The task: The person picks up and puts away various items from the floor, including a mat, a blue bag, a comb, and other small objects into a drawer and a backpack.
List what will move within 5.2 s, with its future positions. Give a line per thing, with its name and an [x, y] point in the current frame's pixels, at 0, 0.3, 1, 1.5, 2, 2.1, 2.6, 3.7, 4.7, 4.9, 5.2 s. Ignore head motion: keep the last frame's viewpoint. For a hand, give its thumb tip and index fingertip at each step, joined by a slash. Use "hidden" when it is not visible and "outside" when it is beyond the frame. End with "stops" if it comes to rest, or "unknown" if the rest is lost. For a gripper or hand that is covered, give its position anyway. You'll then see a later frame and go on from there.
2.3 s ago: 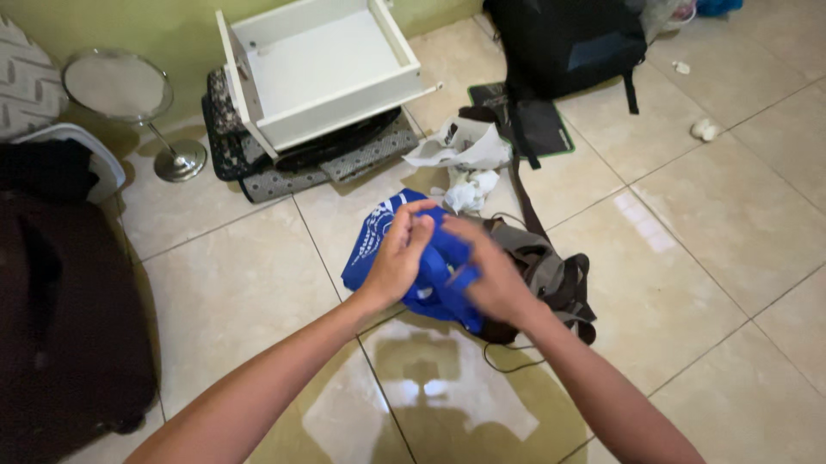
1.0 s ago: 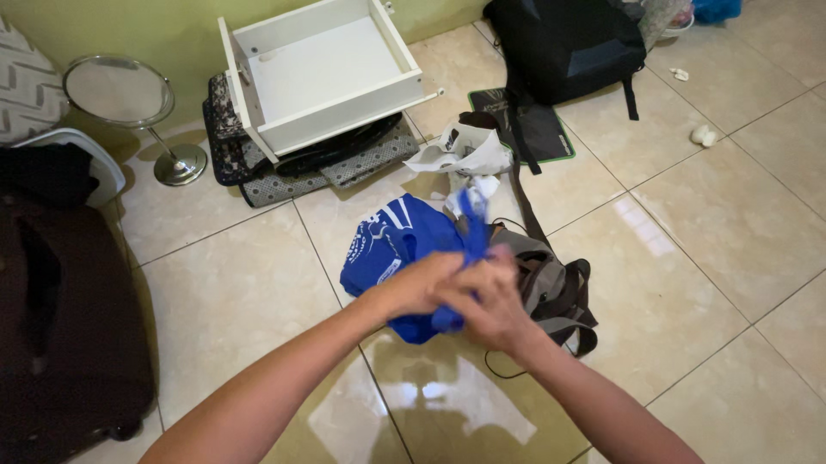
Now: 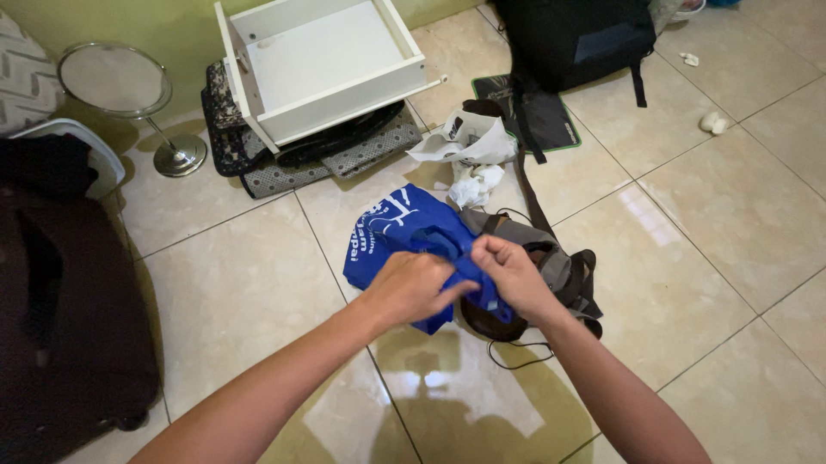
blue tote bag with white print: [407, 245] [408, 246] [406, 247] [398, 226] outside outside [195, 92] [147, 154] [187, 148] stops
white wooden drawer: [323, 64] [323, 64] [323, 64] [323, 64] [323, 64] [323, 64] [323, 64] [323, 64] [318, 14] outside outside
left hand: [471, 298]/[440, 288] [369, 267]/[346, 283] [409, 261]/[413, 262] [390, 126]/[365, 86] outside outside outside [93, 111]/[83, 101] [258, 55]/[242, 50] [290, 10]/[271, 6] outside
right hand: [474, 248]/[471, 258] [489, 231]/[503, 228] [443, 277]/[432, 248] [453, 121]/[431, 129] outside outside outside [186, 85]/[205, 95] [416, 12]/[432, 28] [462, 22]/[469, 39] [505, 32]/[509, 49]

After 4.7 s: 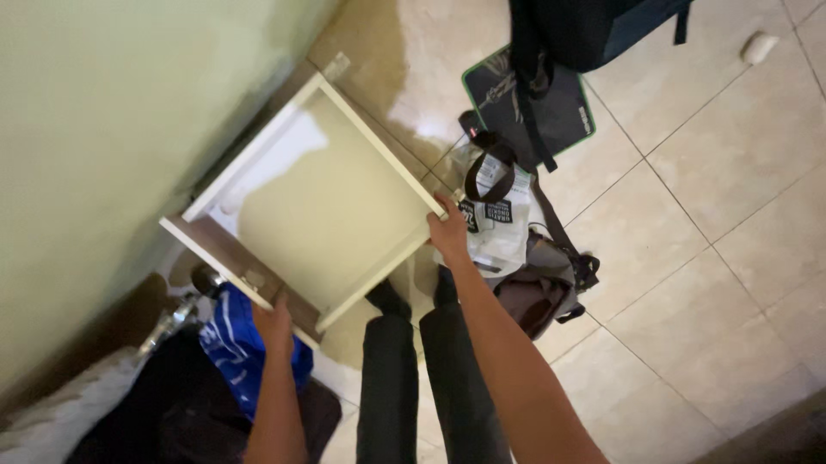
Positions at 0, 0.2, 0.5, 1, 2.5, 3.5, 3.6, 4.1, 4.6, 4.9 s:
white wooden drawer: [314, 210] [350, 208] [421, 165] [431, 93] [431, 96] stops
white plastic bag with black print: [493, 219] [493, 219] [493, 219] [493, 219] [493, 219] [463, 249] [469, 259] [405, 362] [207, 324] [183, 302]
left hand: [284, 295]/[264, 284] [312, 299]/[285, 278] [361, 244]/[328, 204] [384, 171]/[355, 151] [402, 185]/[367, 175] [424, 232]/[417, 231] [433, 255]/[434, 259] [352, 332]/[363, 325] [194, 357]/[205, 339] [191, 340]/[185, 329]
right hand: [425, 215]/[441, 198] [476, 219]/[483, 204] [523, 215]/[526, 206] [491, 140]/[497, 133] [529, 128]/[530, 121] [446, 285]/[446, 272] [452, 295]/[453, 290] [380, 391]/[378, 395] [223, 349]/[221, 358] [206, 343]/[199, 324]

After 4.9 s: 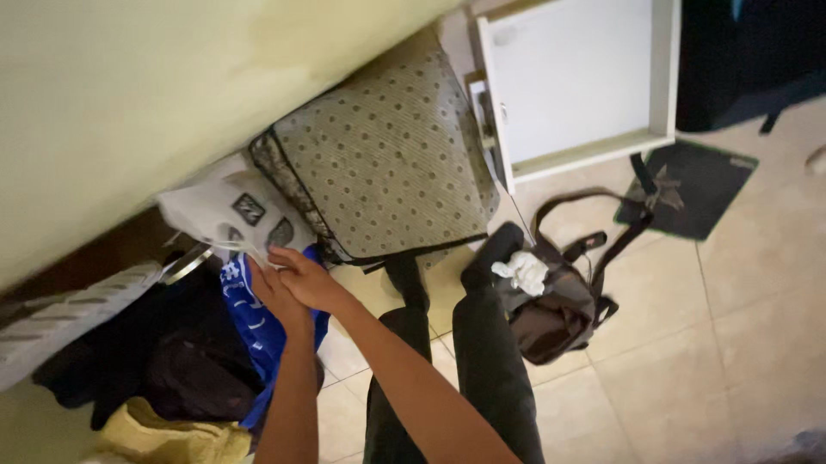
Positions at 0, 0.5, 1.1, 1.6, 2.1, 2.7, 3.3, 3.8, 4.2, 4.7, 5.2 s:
white plastic bag with black print: [239, 217] [269, 148] stops
crumpled white cloth: [521, 272] [476, 250] [508, 229] [525, 267] [504, 213] [502, 43] [559, 53] stops
dark brown belt: [587, 200] [587, 200] [587, 200] [587, 200] [587, 200] [587, 200] [587, 200] [587, 200] [572, 148] [621, 340] [724, 426]
left hand: [272, 264]/[261, 250] [501, 226]/[491, 200] [543, 242]/[526, 227] [548, 246]/[546, 244] [517, 226]/[514, 222] [523, 234]/[507, 236] [567, 225]/[558, 221] [535, 256]/[529, 252] [542, 247]/[547, 233] outside/[718, 450] outside
right hand: [283, 271]/[277, 248] [538, 227]/[541, 221] [553, 237]/[554, 231] [567, 273]/[591, 243] [525, 209]/[527, 195] [498, 67]/[507, 39] [552, 195]/[559, 196] [539, 242]/[542, 235] [555, 233]/[561, 228] outside outside

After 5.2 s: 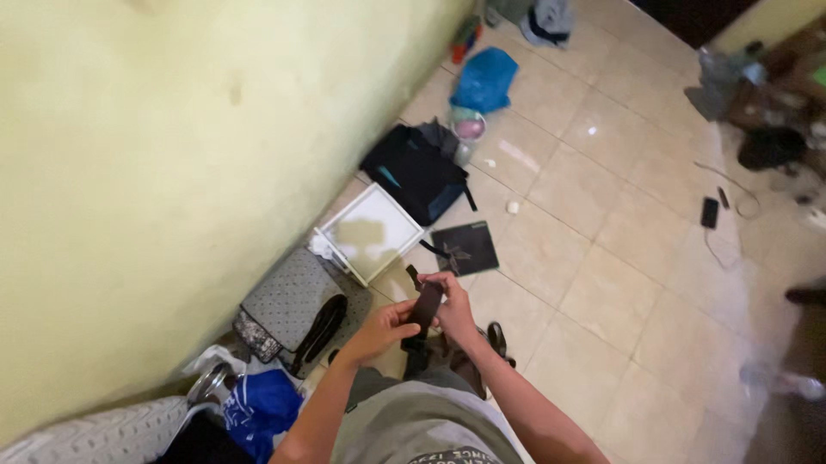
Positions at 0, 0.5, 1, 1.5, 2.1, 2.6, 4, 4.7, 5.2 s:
dark brown belt: [426, 307] [367, 302] [376, 301] [369, 282] [340, 274] [318, 283] [375, 267] [354, 279] [341, 290]
left hand: [416, 326]/[429, 305] [359, 288]/[349, 273] [368, 319]/[364, 296] [386, 291]/[374, 281] [328, 260]/[328, 256] [302, 254]/[297, 253] [370, 304]/[371, 290] [334, 274]/[339, 254] [326, 270]/[342, 261]
right hand: [424, 294]/[425, 278] [378, 323]/[383, 307] [389, 303]/[388, 292] [385, 294]/[374, 257] [370, 320]/[372, 301] [369, 322]/[359, 306] [393, 260]/[389, 255] [376, 301]/[395, 299] [359, 345]/[357, 327]

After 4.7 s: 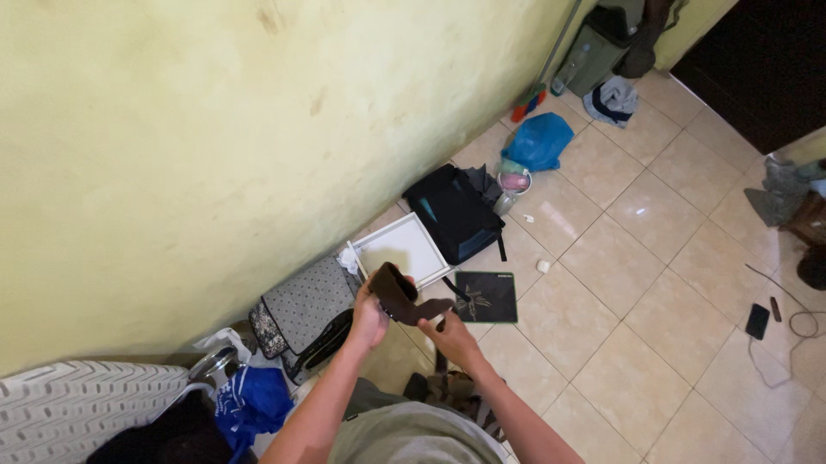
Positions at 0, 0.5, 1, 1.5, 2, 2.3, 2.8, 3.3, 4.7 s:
dark brown belt: [400, 296] [388, 303] [395, 338] [381, 296] [410, 336] [415, 348] [422, 329] [390, 307] [301, 240]
black mouse pad with green edge: [487, 296] [487, 296] [487, 296] [487, 296] [487, 296] [487, 296] [487, 296] [487, 296] [491, 253]
left hand: [386, 286]/[394, 268] [380, 280]/[396, 275] [394, 328]/[401, 336] [368, 295]/[378, 277] [397, 309]/[412, 321] [407, 334]/[410, 319] [405, 320]/[400, 308] [365, 279]/[386, 281] [336, 226]/[325, 217]
right hand: [416, 323]/[432, 326] [391, 363]/[391, 344] [435, 298]/[431, 286] [402, 334]/[406, 314] [422, 356]/[418, 337] [432, 324]/[426, 308] [420, 309]/[411, 288] [379, 292]/[381, 270] [475, 279]/[477, 284]

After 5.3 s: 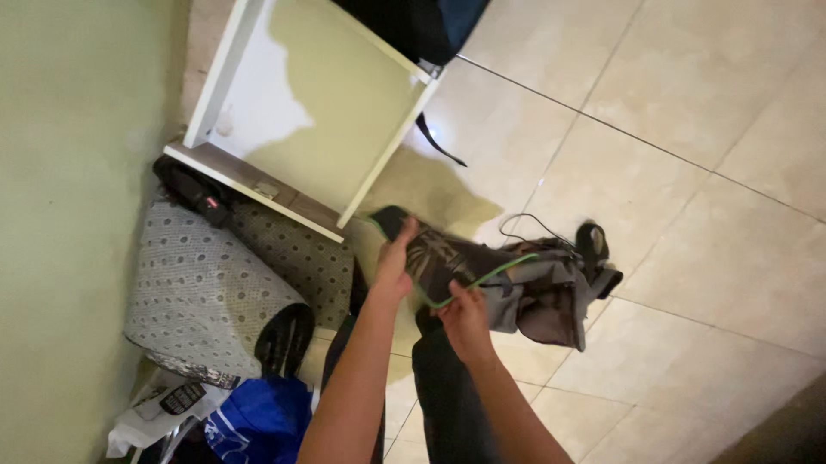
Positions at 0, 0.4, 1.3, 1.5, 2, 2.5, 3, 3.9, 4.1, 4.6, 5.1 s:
black mouse pad with green edge: [439, 262] [423, 233] [354, 206] [249, 126] [197, 48] stops
black wired earphones: [523, 229] [523, 229] [523, 229] [523, 229] [523, 229] [523, 229] [525, 176] [471, 269] [396, 382] outside outside
left hand: [409, 224]/[419, 229] [435, 259]/[432, 249] [310, 223]/[302, 206] [206, 163]/[189, 151] [203, 152]/[190, 117] [436, 219]/[440, 207] [492, 184]/[496, 176] [540, 383]/[538, 297] outside/[465, 434] outside outside
right hand: [455, 282]/[451, 276] [519, 259]/[524, 241] [356, 230]/[360, 215] [310, 220]/[311, 207] [322, 214]/[323, 206] [458, 221]/[467, 216] [551, 191]/[569, 165] [423, 405]/[419, 389] outside outside unknown

